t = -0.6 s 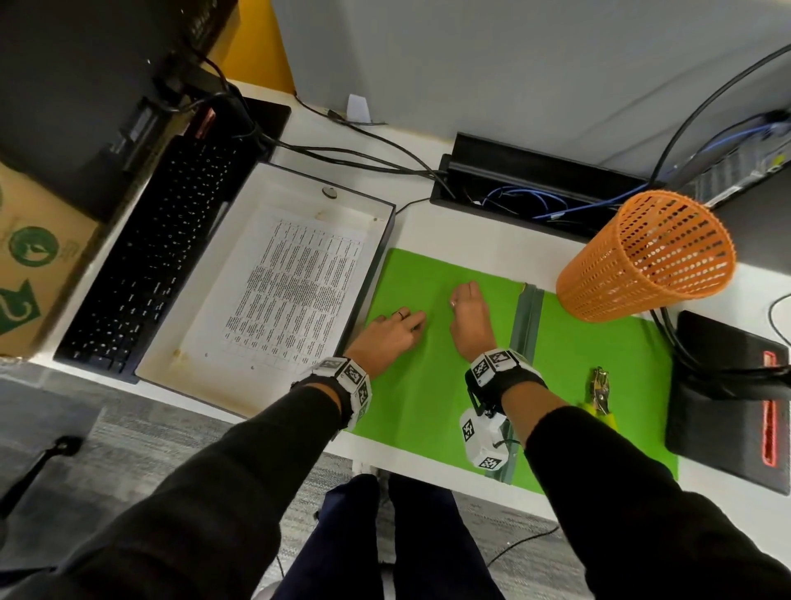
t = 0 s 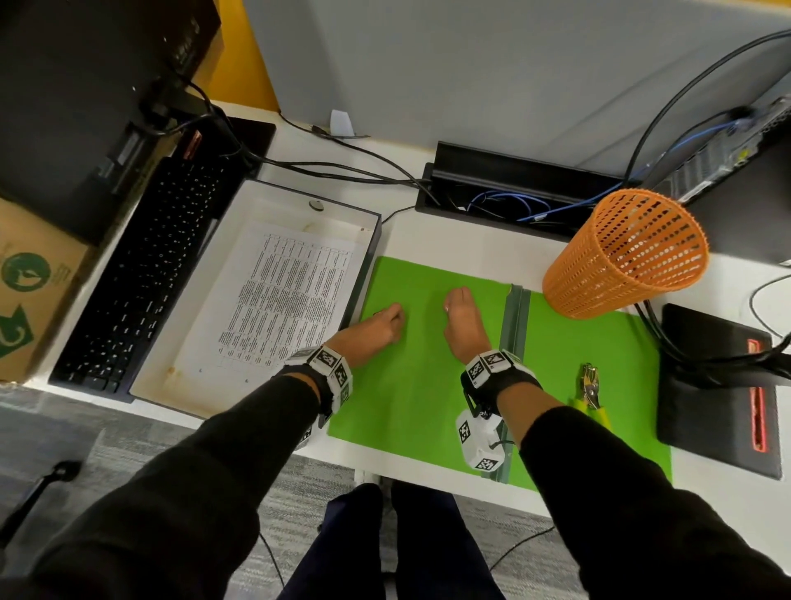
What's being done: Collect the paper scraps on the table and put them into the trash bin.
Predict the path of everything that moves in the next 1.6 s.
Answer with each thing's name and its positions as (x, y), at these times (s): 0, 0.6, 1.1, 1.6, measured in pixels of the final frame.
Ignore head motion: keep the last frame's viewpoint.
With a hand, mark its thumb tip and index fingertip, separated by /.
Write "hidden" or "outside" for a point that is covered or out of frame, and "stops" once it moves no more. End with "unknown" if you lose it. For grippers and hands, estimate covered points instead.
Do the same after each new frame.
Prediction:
small paper scraps: (398, 314) hidden hidden (650, 213)
small paper scraps: (447, 304) hidden hidden (689, 237)
left hand: (393, 330)/(398, 333) (481, 193)/(479, 195) (643, 216)/(637, 219) (647, 224)/(659, 201)
right hand: (466, 330)/(447, 310) (517, 240)/(509, 214) (706, 232)/(696, 231) (673, 243)/(703, 228)

